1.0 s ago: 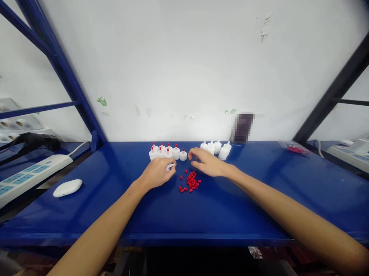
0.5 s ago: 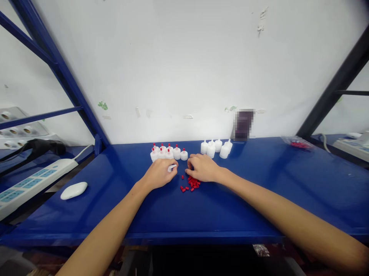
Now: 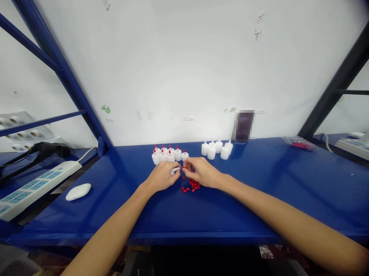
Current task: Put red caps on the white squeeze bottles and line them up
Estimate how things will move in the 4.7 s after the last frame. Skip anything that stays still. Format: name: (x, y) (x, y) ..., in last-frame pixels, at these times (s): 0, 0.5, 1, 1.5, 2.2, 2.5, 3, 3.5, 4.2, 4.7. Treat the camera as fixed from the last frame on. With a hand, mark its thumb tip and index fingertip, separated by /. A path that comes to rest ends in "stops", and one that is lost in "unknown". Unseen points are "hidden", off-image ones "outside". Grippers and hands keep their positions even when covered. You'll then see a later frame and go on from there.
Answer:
white squeeze bottle top: (175, 170) (175, 171) (172, 171) (172, 170) (175, 173) (186, 151) (184, 155) stops
small red cap: (182, 169) (179, 167) (177, 168) (176, 167) (181, 171) (193, 147) hidden hidden (185, 147) (185, 147)
small red cap: hidden hidden hidden hidden hidden hidden hidden (183, 179) (182, 177) (183, 170)
left hand: (178, 170)/(180, 173) (179, 172)/(180, 173) (181, 168)/(171, 177) (178, 168)/(177, 172) (183, 173)/(183, 165) (179, 167)/(180, 160) (186, 176)/(182, 168) (182, 173)/(179, 170) (172, 167)/(174, 173) (173, 163)/(174, 170)
right hand: (184, 171)/(185, 171) (181, 170)/(182, 171) (187, 163)/(190, 168) (187, 168)/(186, 168) (184, 175)/(179, 172) (192, 148)/(191, 150) (186, 147)/(187, 146) (186, 147)/(188, 149) (184, 176)/(184, 177) (183, 171)/(184, 172)

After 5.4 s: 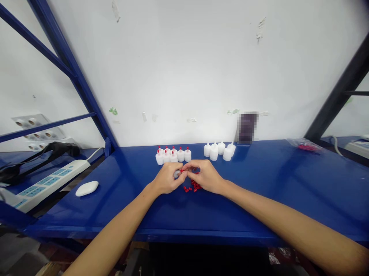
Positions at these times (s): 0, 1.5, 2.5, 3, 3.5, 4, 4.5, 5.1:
white squeeze bottle top: (177, 173) (190, 167) (188, 163) (183, 171) (183, 164) hidden hidden hidden
white squeeze bottle top: (214, 153) (214, 153) (214, 153) (214, 153) (212, 154) (192, 161) (184, 168) (179, 167)
small red cap: (183, 170) hidden (193, 163) (186, 162) (181, 160) hidden hidden hidden
left hand: (186, 174)/(179, 179) (175, 158)/(178, 158) (186, 171)/(186, 161) (187, 172)/(189, 169) (183, 169)/(181, 175) (183, 171)/(188, 158) (188, 172)/(190, 161) (185, 168)/(185, 163)
right hand: (185, 173)/(181, 174) (190, 164)/(190, 165) (194, 164)/(192, 163) (188, 169)/(184, 167) (210, 160)/(209, 154) (192, 166)/(196, 160) (189, 166)/(189, 165) (200, 163)/(194, 158)

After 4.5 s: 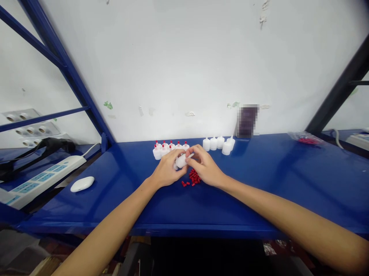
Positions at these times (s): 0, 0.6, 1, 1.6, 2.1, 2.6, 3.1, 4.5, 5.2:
white squeeze bottle top: (182, 161) (177, 160) (177, 158) (178, 159) (176, 161) (172, 161) (170, 161) (165, 160) (158, 156)
small red cap: hidden hidden (196, 167) (188, 155) (184, 158) hidden hidden hidden hidden
left hand: (185, 165)/(188, 154) (183, 162)/(183, 156) (181, 160)/(183, 154) (181, 163)/(185, 157) (183, 159)/(181, 167) (184, 160)/(175, 169) (181, 159)/(174, 166) (177, 157)/(173, 162) (176, 155)/(167, 157)
right hand: (186, 159)/(187, 158) (198, 156)/(192, 152) (199, 167)/(196, 168) (189, 156)/(190, 154) (183, 162)/(185, 159) (187, 164)/(181, 159) (193, 160)/(185, 156) (185, 148)/(185, 149) (183, 174)/(171, 176)

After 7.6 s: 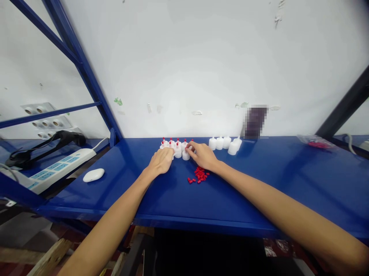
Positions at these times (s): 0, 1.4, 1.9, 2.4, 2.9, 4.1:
white squeeze bottle top: hidden (175, 157) (175, 157) (181, 159) (177, 158) (185, 163)
small red cap: hidden (198, 166) (200, 160) (187, 157) hidden (188, 160)
left hand: (172, 153)/(172, 162) (183, 154)/(177, 164) (185, 151)/(180, 165) (184, 149)/(182, 164) (186, 156)/(179, 164) (188, 152)/(186, 159)
right hand: (187, 150)/(186, 149) (201, 166)/(196, 168) (202, 161)/(200, 162) (190, 159)/(188, 157) (194, 159)/(189, 154) (191, 162)/(187, 157)

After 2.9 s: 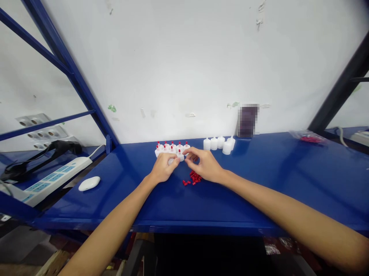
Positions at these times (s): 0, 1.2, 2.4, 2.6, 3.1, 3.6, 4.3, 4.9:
white squeeze bottle top: (171, 161) (179, 165) hidden hidden hidden hidden hidden hidden
small red cap: hidden hidden hidden hidden (192, 170) (192, 167) (194, 166) (193, 161)
left hand: (180, 158)/(174, 168) (181, 155)/(181, 162) (172, 149)/(172, 152) (174, 152)/(173, 158) (179, 157)/(176, 167) stops
right hand: (188, 161)/(183, 157) (185, 164)/(181, 160) (182, 149)/(181, 149) (189, 153)/(187, 154) (194, 169)/(193, 171) (192, 166)/(194, 169) (196, 167)/(193, 169) (195, 163)/(192, 164)

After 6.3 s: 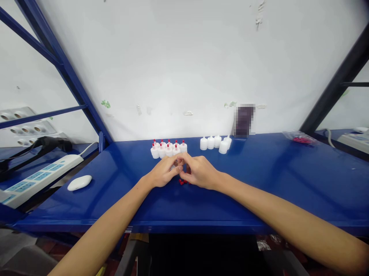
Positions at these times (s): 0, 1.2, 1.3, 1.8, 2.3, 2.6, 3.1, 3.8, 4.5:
white squeeze bottle top: (174, 167) (166, 158) (167, 157) (171, 156) (176, 154) (183, 153) stops
left hand: (185, 167)/(181, 170) (173, 157)/(171, 154) (174, 157)/(172, 155) (176, 155)/(177, 156) (179, 155)/(182, 154) (177, 153)/(179, 154) (178, 158)/(176, 166) (179, 156)/(179, 164) (177, 153)/(179, 160)
right hand: (182, 172)/(176, 163) (193, 158)/(188, 157) (193, 158)/(187, 157) (189, 163)/(184, 162) (179, 164)/(178, 164) (187, 152)/(186, 153) (191, 156)/(187, 154) (183, 163)/(179, 163) (183, 164)/(182, 163)

